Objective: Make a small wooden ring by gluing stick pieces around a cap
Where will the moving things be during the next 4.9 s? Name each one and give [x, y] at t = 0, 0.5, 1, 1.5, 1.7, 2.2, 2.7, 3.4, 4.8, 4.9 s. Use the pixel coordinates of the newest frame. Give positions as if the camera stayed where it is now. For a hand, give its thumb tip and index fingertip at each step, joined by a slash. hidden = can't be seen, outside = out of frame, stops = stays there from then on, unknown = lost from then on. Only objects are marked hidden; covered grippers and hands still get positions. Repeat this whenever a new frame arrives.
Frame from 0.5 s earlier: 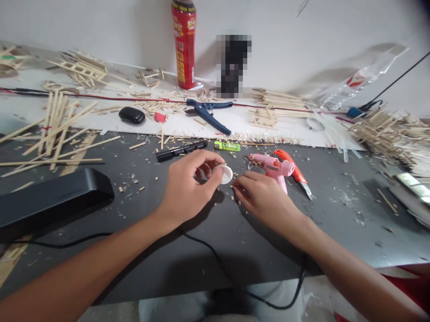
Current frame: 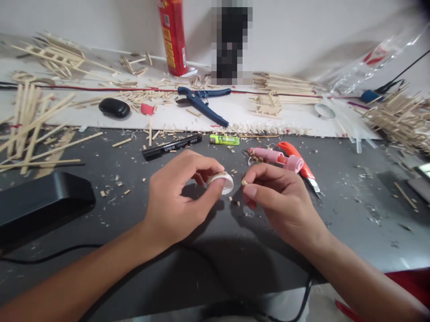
white bottle cap: [223, 183] [230, 188] [231, 190] [231, 191] [231, 192] [231, 192] [232, 193] [233, 196] [228, 187] [228, 188]
left hand: [222, 176]/[223, 176] [225, 182]/[231, 182] [224, 181]/[233, 182] [226, 181]/[234, 183] [227, 181]/[233, 183] [228, 182]/[235, 185] [231, 183]/[237, 184] [231, 184]/[235, 184] [225, 180]/[229, 177] [224, 181]/[230, 171]
right hand: [239, 188]/[244, 189] [238, 190]/[245, 190] [234, 196]/[241, 189] [231, 196]/[240, 190] [232, 196]/[241, 190] [232, 196]/[240, 190] [232, 196]/[239, 190] [232, 194]/[240, 193] [221, 204]/[227, 198] [226, 200]/[230, 201]

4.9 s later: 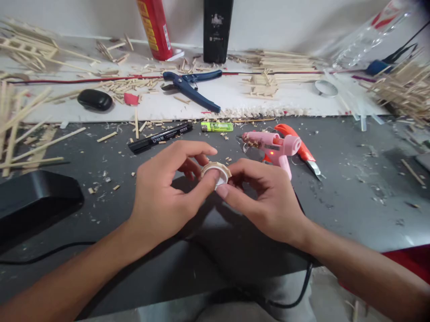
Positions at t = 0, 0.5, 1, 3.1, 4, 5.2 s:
white bottle cap: [216, 176] [220, 180] [217, 175] [212, 170] [215, 171] [201, 155]
pink hot glue gun: [274, 145] [274, 145] [274, 145] [279, 163] [279, 169] hidden
left hand: [212, 169]/[217, 157] [217, 175]/[229, 166] [210, 164]/[213, 163] [209, 161]/[209, 160] [214, 162]/[214, 160] [202, 146]/[199, 145]
right hand: [215, 189]/[220, 189] [225, 185]/[231, 191] [286, 144]/[289, 177] [261, 174]/[268, 181] [256, 181]/[276, 186] unknown

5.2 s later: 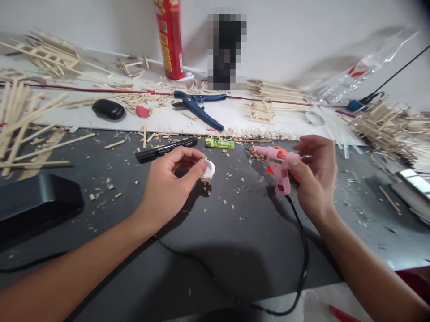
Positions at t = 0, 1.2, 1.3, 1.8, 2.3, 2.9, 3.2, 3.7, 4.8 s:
white bottle cap: [207, 170] [213, 177] [215, 180] [220, 194] [222, 196] [223, 197] [223, 197] [223, 197] [221, 194]
left hand: [209, 162]/[206, 161] [211, 170]/[209, 169] [211, 172]/[210, 171] [215, 182]/[217, 181] [220, 186]/[221, 187] [222, 186]/[223, 187] [222, 185]/[223, 187] [223, 187]/[225, 189] [223, 183]/[223, 180]

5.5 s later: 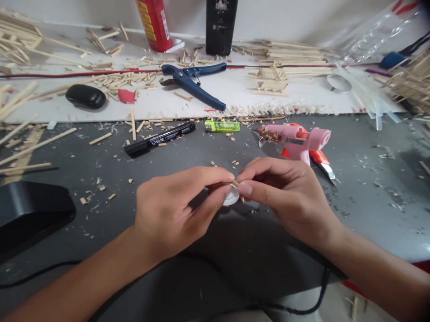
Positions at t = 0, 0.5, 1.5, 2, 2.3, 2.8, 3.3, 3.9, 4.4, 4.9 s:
white bottle cap: [229, 194] [230, 195] [204, 163] [209, 170] [207, 169] [211, 176] [217, 177] [219, 179] [208, 166] [197, 151]
pink hot glue gun: [297, 140] [297, 140] [295, 144] [316, 134] [336, 132] [297, 170] [295, 174] [295, 177] [301, 163] [293, 146]
left hand: [229, 178]/[233, 180] [230, 181]/[233, 183] [202, 155]/[204, 142] [208, 159]/[212, 149] [205, 160]/[210, 150] [210, 167]/[217, 155] [218, 169]/[223, 164] [217, 172]/[224, 166] [206, 156]/[208, 150] [194, 142]/[196, 137]
right hand: [232, 192]/[239, 186] [233, 193]/[240, 187] [310, 161]/[328, 167] [297, 151]/[301, 155] [304, 150]/[302, 157] [283, 191]/[286, 204] [272, 197]/[273, 201] [270, 195]/[276, 204] [273, 173]/[290, 185] [278, 160]/[272, 149]

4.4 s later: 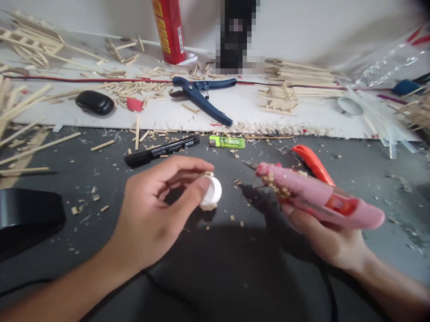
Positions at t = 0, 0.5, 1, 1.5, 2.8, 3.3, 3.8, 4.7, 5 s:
white bottle cap: [210, 191] [200, 175] [202, 179] [202, 180] [228, 220] stops
pink hot glue gun: [312, 196] [302, 172] [314, 178] stops
small wooden stick piece: hidden hidden hidden [209, 201] [239, 215] [236, 216] [237, 214] [236, 210] [235, 209]
left hand: [210, 179]/[212, 173] [198, 165]/[200, 160] [203, 171]/[206, 166] [203, 172]/[205, 165] [223, 206]/[234, 211] [226, 211]/[239, 217] [227, 209]/[237, 208] [229, 210]/[235, 202] [227, 212]/[236, 204]
right hand: [280, 202]/[299, 218] [286, 185]/[279, 171] [251, 233]/[246, 232] [218, 208]/[215, 214] [230, 234]/[242, 215] [230, 232]/[240, 215] [234, 223]/[240, 211] [234, 214]/[240, 217] [231, 219]/[237, 220]

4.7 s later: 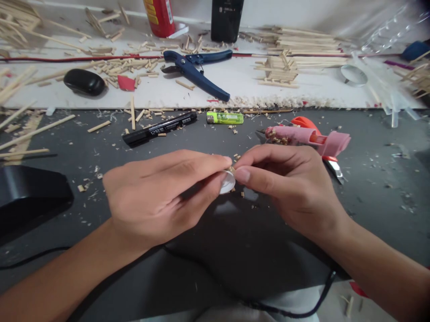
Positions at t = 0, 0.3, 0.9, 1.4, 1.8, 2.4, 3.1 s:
white bottle cap: [226, 182] [226, 183] [225, 183] [229, 184] [230, 187] [181, 134] [201, 151]
small wooden stick piece: [232, 169] [231, 169] [231, 171] [236, 173] [237, 178] hidden hidden
left hand: [226, 169]/[232, 165] [224, 171]/[233, 167] [221, 172]/[232, 167] [231, 171]/[242, 171] [230, 176]/[249, 178] [163, 107]/[173, 83] [203, 144]/[198, 113]
right hand: [231, 171]/[236, 174] [228, 177]/[234, 177] [228, 174]/[233, 179] [243, 163]/[243, 171] [237, 169]/[242, 180] [243, 159]/[249, 176] [325, 183]/[352, 218]

